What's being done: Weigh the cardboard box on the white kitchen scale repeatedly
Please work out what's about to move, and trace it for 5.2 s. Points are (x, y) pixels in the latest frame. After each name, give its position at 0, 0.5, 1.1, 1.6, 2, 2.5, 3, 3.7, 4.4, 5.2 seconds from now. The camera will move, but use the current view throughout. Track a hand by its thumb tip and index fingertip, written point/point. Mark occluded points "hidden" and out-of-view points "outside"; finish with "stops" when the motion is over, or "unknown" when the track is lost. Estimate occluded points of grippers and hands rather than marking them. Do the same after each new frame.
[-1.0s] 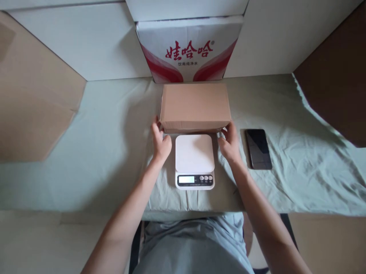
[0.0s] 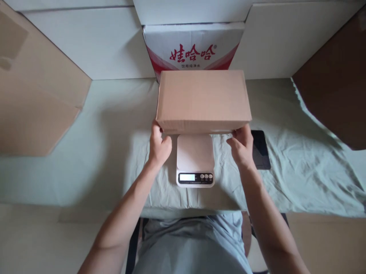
small brown cardboard box: (203, 100) (202, 139) (202, 138) (201, 138) (203, 138) (200, 99) (198, 108) (198, 108) (198, 107) (202, 138)
left hand: (168, 138)/(166, 122) (166, 172)/(162, 153) (159, 170)/(158, 152) (160, 175)/(155, 155) (171, 178)/(166, 157) (172, 140)/(165, 118) (168, 140)/(163, 122) (165, 145)/(163, 127) (170, 133)/(168, 118) (167, 171)/(161, 151)
right hand: (226, 138)/(229, 122) (224, 173)/(229, 159) (228, 172)/(226, 163) (236, 177)/(244, 160) (228, 176)/(238, 157) (221, 138)/(231, 115) (220, 143)/(225, 123) (220, 146)/(223, 129) (218, 134)/(217, 121) (223, 172)/(228, 157)

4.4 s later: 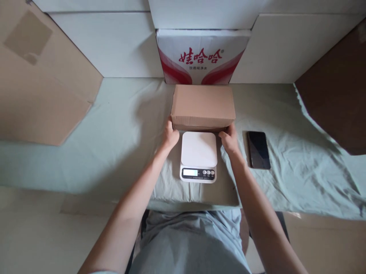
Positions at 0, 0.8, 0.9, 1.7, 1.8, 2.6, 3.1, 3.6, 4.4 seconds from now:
small brown cardboard box: (203, 107) (206, 135) (206, 135) (206, 134) (206, 134) (221, 108) (204, 104) (201, 107) (202, 106)
left hand: (175, 130)/(174, 115) (171, 165)/(167, 145) (170, 164)/(165, 144) (166, 162)/(165, 148) (166, 162)/(165, 148) (178, 156)/(169, 132) (175, 133)/(171, 116) (170, 138)/(165, 121) (171, 134)/(169, 116)
right hand: (222, 133)/(221, 120) (225, 169)/(230, 154) (226, 169)/(232, 153) (228, 164)/(228, 162) (228, 164)/(228, 161) (240, 158)/(255, 139) (229, 131)/(227, 118) (232, 133)/(233, 124) (219, 134)/(223, 120)

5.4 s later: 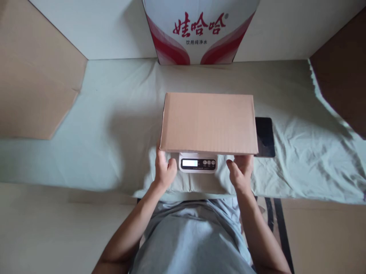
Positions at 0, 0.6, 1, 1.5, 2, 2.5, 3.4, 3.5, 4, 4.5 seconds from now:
small brown cardboard box: (209, 123) (211, 122) (211, 122) (211, 114) (205, 84) (201, 91) (204, 89) (209, 83) (206, 122) (207, 123)
left hand: (172, 159)/(166, 138) (162, 154)/(156, 134) (161, 154)/(156, 134) (171, 156)/(163, 132) (172, 122)/(165, 97) (167, 130)/(161, 110) (171, 119)/(170, 101) (169, 122)/(168, 100) (169, 158)/(163, 137) (162, 155)/(157, 136)
right hand: (227, 159)/(239, 143) (231, 159)/(231, 153) (231, 157)/(234, 150) (237, 158)/(250, 137) (225, 120)/(234, 98) (227, 131)/(232, 112) (224, 118)/(226, 105) (229, 121)/(234, 106) (228, 156)/(233, 141) (231, 155)/(233, 142)

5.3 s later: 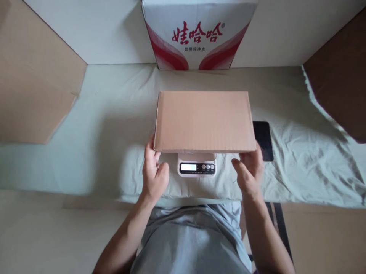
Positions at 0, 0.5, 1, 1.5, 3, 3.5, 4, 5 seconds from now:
small brown cardboard box: (205, 122) (204, 86) (201, 95) (202, 95) (203, 125) (204, 124) (204, 124) (207, 83)
left hand: (164, 163)/(156, 135) (170, 119)/(160, 95) (168, 124)/(162, 104) (164, 130)/(162, 113) (164, 165)/(161, 143) (160, 160)/(150, 140) (159, 162)/(150, 140) (175, 114)/(162, 92)
right hand: (234, 159)/(245, 138) (227, 120)/(236, 100) (225, 125)/(234, 107) (224, 129)/(231, 113) (225, 165)/(233, 148) (230, 164)/(238, 144) (229, 163)/(240, 145) (227, 123)/(234, 104)

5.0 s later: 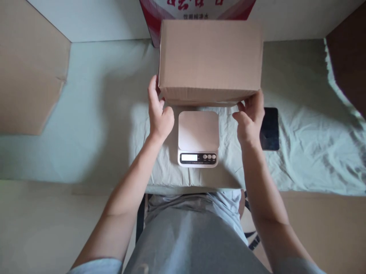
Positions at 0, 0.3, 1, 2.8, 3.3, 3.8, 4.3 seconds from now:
small brown cardboard box: (210, 62) (206, 75) (205, 75) (209, 111) (208, 111) (209, 110) (217, 56)
left hand: (174, 100)/(158, 74) (174, 104)/(162, 84) (167, 117)/(160, 99) (163, 155)/(157, 135) (163, 154)/(159, 137) (167, 159)/(154, 132) (173, 102)/(158, 72)
right hand: (232, 110)/(242, 87) (226, 112)/(234, 93) (228, 118)/(236, 99) (233, 153)/(247, 135) (232, 155)/(235, 143) (240, 159)/(255, 134) (239, 111)/(256, 82)

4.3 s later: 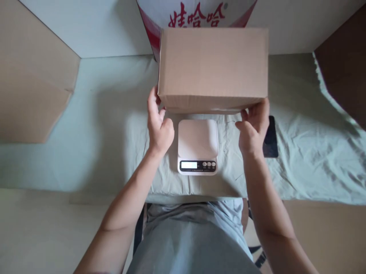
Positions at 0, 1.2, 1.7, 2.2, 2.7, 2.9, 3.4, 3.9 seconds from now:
small brown cardboard box: (213, 69) (200, 87) (213, 75) (205, 119) stops
left hand: (172, 111)/(158, 85) (165, 126)/(159, 105) (168, 126)/(164, 111) (168, 157)/(163, 137) (164, 157)/(158, 134) (159, 155)/(150, 133) (157, 155)/(154, 140) (164, 160)/(157, 138)
right hand: (235, 119)/(249, 93) (225, 125)/(234, 103) (235, 125)/(244, 110) (226, 155)/(234, 140) (227, 156)/(236, 140) (227, 156)/(233, 143) (228, 155)/(238, 139) (237, 162)/(249, 137)

